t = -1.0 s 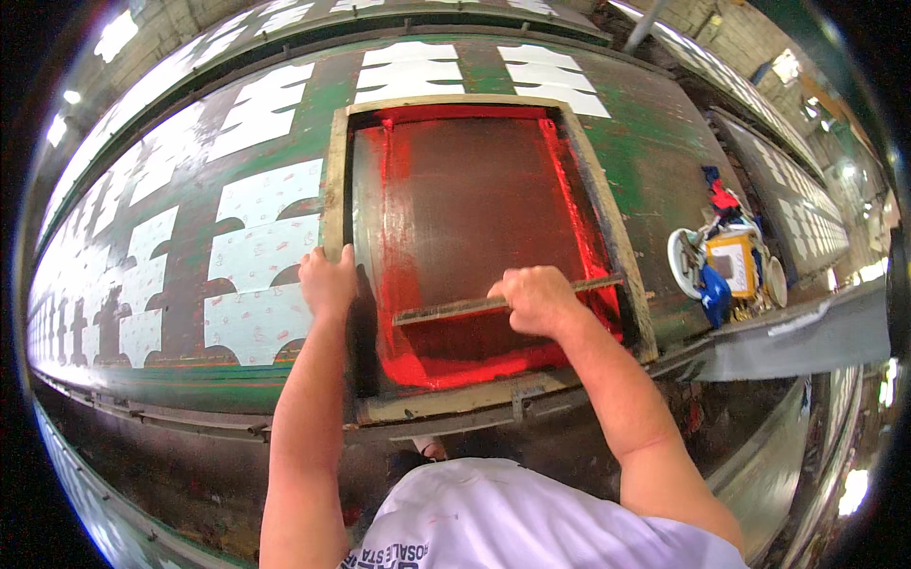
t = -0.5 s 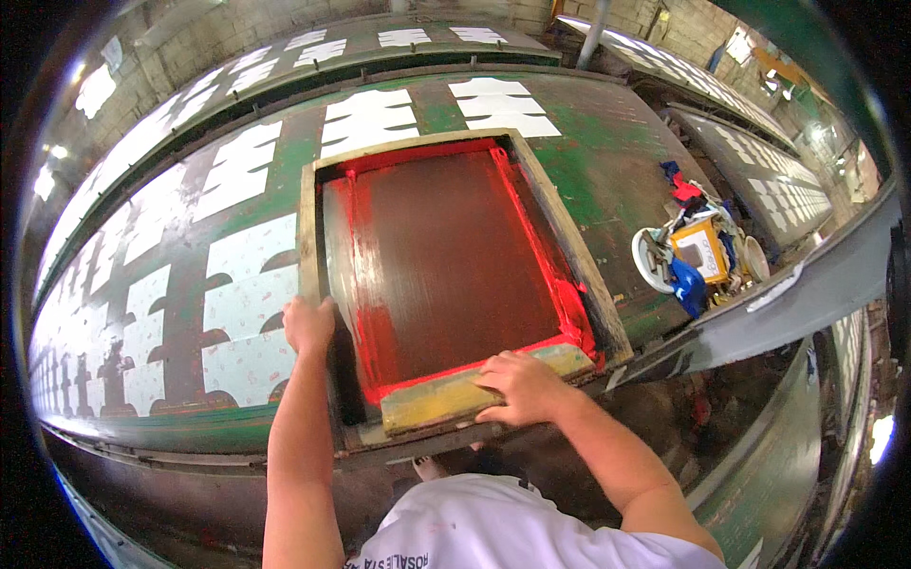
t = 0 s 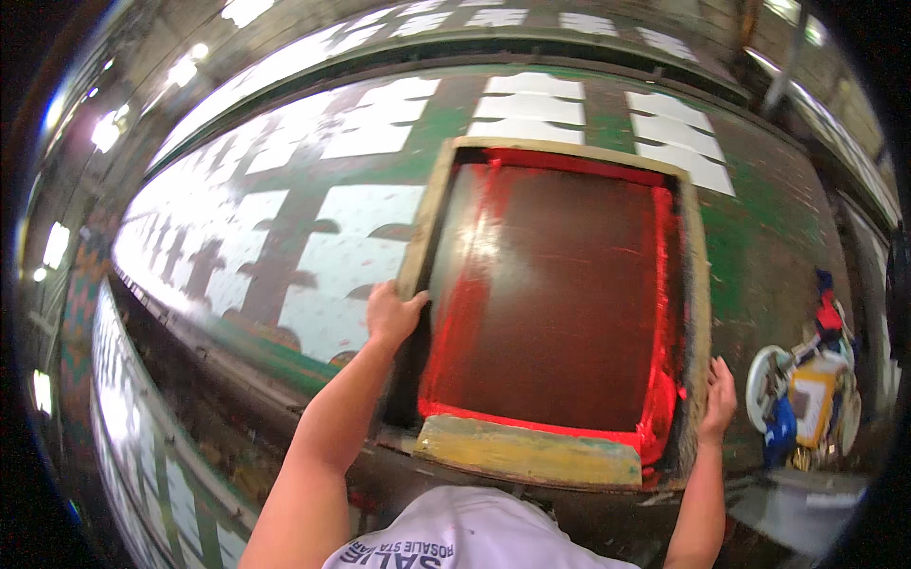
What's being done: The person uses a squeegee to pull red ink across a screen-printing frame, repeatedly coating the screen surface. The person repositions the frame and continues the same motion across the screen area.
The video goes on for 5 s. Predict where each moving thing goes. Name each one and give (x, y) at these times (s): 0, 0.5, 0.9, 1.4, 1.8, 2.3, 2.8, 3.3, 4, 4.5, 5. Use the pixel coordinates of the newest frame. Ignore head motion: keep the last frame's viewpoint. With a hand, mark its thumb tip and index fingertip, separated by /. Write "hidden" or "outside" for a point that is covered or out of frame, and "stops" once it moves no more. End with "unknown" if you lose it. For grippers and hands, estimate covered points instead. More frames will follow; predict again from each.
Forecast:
wooden screen-printing frame with red ink: (555, 299) (546, 307) (437, 314) (225, 377) (216, 465) outside outside outside outside outside outside
wooden squeegee: (530, 454) (531, 448) (482, 454) (324, 466) (289, 497) outside outside outside outside outside outside
left hand: (425, 295)/(399, 292) (429, 292)/(400, 288) (333, 304)/(309, 301) (200, 434)/(196, 440) (227, 551)/(227, 563) outside outside outside outside outside outside
right hand: (721, 383)/(722, 358) (759, 374)/(741, 342) (772, 343)/(747, 280) (374, 162)/(337, 150) (190, 288)/(188, 289) (177, 446)/(179, 468) outside outside outside outside outside

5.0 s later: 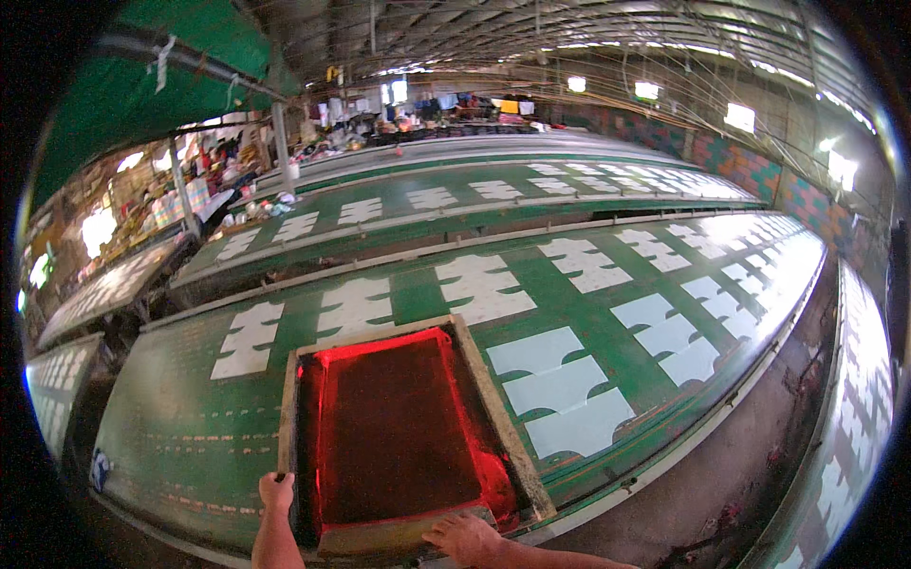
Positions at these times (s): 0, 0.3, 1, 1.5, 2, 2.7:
wooden squeegee: (406, 532) (407, 523) (416, 538) (393, 407) (388, 349) (396, 453)
right hand: (440, 548)/(427, 535) (427, 534)/(410, 518) (431, 541)/(412, 528) (405, 410)/(389, 402) (398, 348)/(385, 345) (409, 453)/(394, 449)

